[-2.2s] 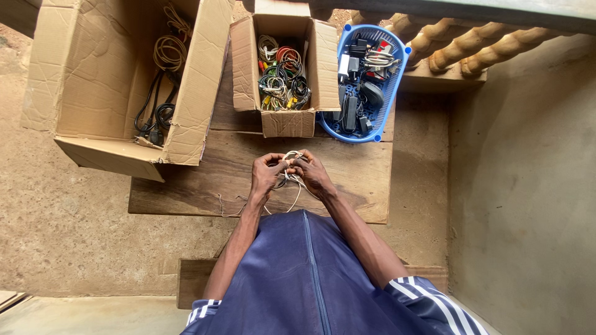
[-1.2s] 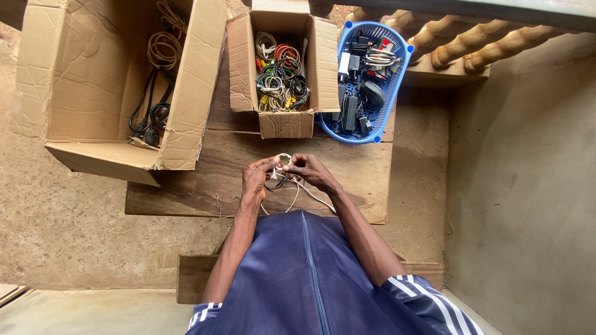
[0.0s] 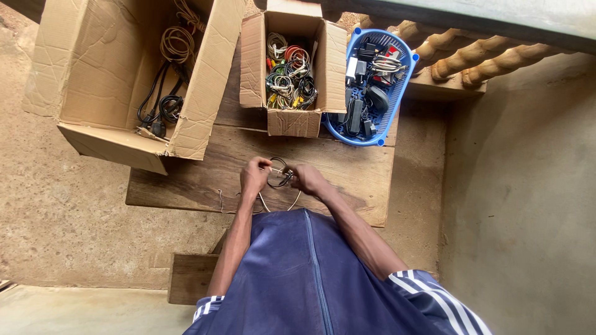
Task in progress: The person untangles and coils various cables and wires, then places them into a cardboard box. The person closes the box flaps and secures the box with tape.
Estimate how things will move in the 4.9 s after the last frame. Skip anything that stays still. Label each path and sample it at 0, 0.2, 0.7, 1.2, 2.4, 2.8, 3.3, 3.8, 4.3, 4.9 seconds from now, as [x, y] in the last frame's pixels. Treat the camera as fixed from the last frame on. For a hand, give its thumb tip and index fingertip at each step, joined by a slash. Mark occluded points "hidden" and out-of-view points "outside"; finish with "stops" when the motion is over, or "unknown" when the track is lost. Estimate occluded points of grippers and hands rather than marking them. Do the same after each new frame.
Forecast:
thin black cable: [279, 172] [284, 169] [305, 154] [298, 183] [298, 176] [302, 184] [302, 189] [307, 185] [297, 172] [296, 169]
white cable with plug: [291, 200] [277, 190] [298, 202] stops
left hand: [269, 168]/[268, 165] [286, 184]/[285, 173] [275, 157]/[275, 165] [293, 172]/[295, 170] [292, 173]/[289, 162] [294, 174]/[294, 170] [290, 172]/[292, 177] [300, 186]/[299, 179] [296, 172]/[292, 168] [291, 167]/[287, 169]
right hand: [295, 180]/[287, 170] [289, 181]/[286, 176] [319, 155]/[320, 155] [299, 184]/[301, 182] [302, 174]/[305, 169] [309, 170]/[307, 176] [302, 180]/[310, 186] [302, 170]/[306, 175] [303, 175]/[298, 169] [301, 167]/[302, 158]

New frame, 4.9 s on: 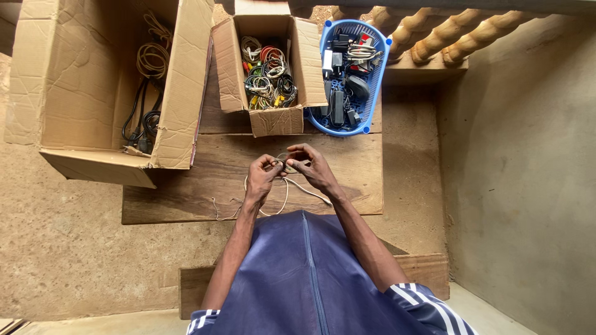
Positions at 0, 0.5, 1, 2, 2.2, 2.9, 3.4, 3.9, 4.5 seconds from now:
thin black cable: [283, 164] [280, 160] [283, 155] [299, 178] [302, 182] [286, 155] [292, 161] [290, 154] [280, 153]
left hand: [280, 163]/[276, 165] [278, 157]/[272, 151] [278, 157]/[278, 158] [299, 179]/[300, 177] [298, 183]/[301, 180] [287, 162]/[287, 159] [278, 157]/[273, 147] [284, 154]/[284, 150] [274, 155]/[276, 151]
right hand: [288, 162]/[289, 153] [286, 156]/[285, 159] [292, 155]/[293, 158] [333, 134]/[327, 137] [309, 149]/[309, 144] [292, 158]/[288, 154] [296, 158]/[293, 151] [291, 149]/[293, 136] [295, 149]/[289, 144]

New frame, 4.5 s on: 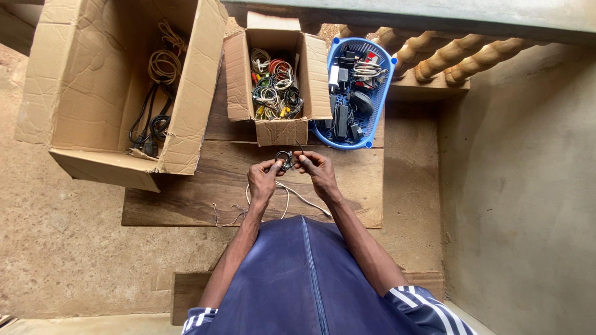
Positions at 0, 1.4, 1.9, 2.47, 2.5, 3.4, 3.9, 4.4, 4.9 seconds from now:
thin black cable: [285, 161] [301, 178] [297, 163] [293, 170] [293, 169] [289, 166] [295, 165] [300, 166] [304, 157]
left hand: [279, 162]/[281, 159] [297, 175]/[301, 170] [288, 164]/[290, 165] [287, 168]/[286, 167] [287, 168]/[286, 167] [285, 164]/[286, 163] [290, 167]/[289, 166] [290, 170]/[294, 164] [287, 164]/[287, 166]
right hand: [300, 157]/[294, 152] [309, 159]/[301, 170] [331, 148]/[328, 154] [300, 169]/[303, 156] [298, 171]/[300, 158] [297, 164]/[294, 163] [295, 161]/[302, 161] [298, 165]/[302, 165] [303, 156]/[304, 157]

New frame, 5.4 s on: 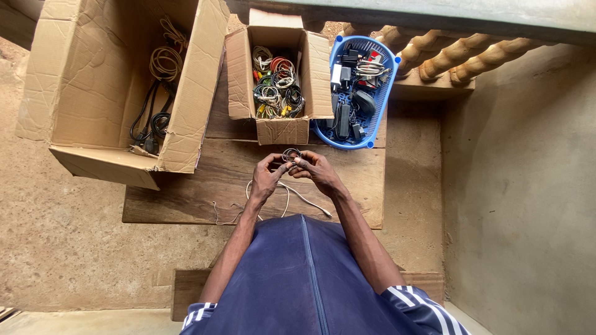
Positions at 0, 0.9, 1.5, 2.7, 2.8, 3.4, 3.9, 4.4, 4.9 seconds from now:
thin black cable: [292, 157] [288, 104] stops
white cable with plug: [287, 193] [287, 193] [272, 189] [271, 200] [264, 201] [269, 187] [269, 185] [285, 186] [282, 193]
left hand: [290, 164]/[289, 159] [257, 160]/[253, 155] [245, 171]/[248, 170] [282, 192]/[286, 185] [282, 195]/[286, 190] [272, 176]/[272, 167] [275, 173]/[279, 155] [286, 178]/[287, 174] [284, 181]/[285, 182]
right hand: [298, 159]/[292, 157] [299, 133]/[303, 125] [300, 196]/[303, 193] [285, 196]/[284, 177] [288, 191]/[285, 177] [285, 173]/[277, 165] [286, 167]/[280, 172] [287, 168]/[289, 172] [289, 174]/[289, 176]

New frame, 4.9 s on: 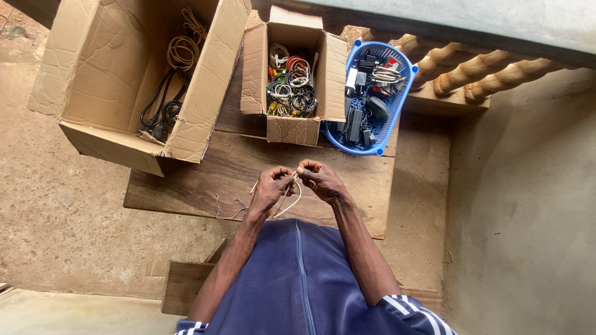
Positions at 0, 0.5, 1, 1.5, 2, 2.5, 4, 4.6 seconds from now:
white cable with plug: [292, 186] [291, 179] [290, 176] [276, 165] [288, 165] [293, 171] [292, 164] [288, 170]
left hand: [293, 176]/[294, 177] [284, 167]/[280, 163] [278, 161]/[285, 155] [266, 156]/[270, 147] [271, 158]/[275, 156] [287, 169]/[289, 164] [291, 169]/[285, 163] [282, 159]/[280, 163]
right hand: [299, 168]/[298, 171] [290, 169]/[291, 164] [295, 166]/[293, 163] [289, 177]/[287, 163] [291, 175]/[288, 170] [298, 168]/[297, 168] [296, 161]/[291, 161] [289, 164]/[287, 154]

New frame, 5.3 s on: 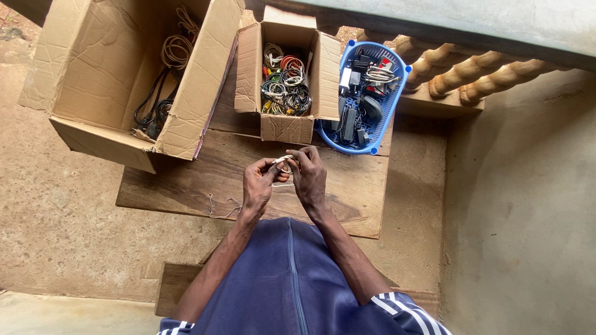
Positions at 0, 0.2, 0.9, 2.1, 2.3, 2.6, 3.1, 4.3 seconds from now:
white cable with plug: [284, 167] [285, 170] [283, 173] [286, 169] [288, 176] [287, 172] [279, 156] [286, 171]
right hand: [288, 161]/[290, 152] [286, 164]/[285, 158] [286, 169]/[288, 170] [291, 159]/[290, 173] [291, 164]/[294, 176] [294, 159]/[290, 173] [287, 156]/[288, 164] [294, 163]/[289, 173]

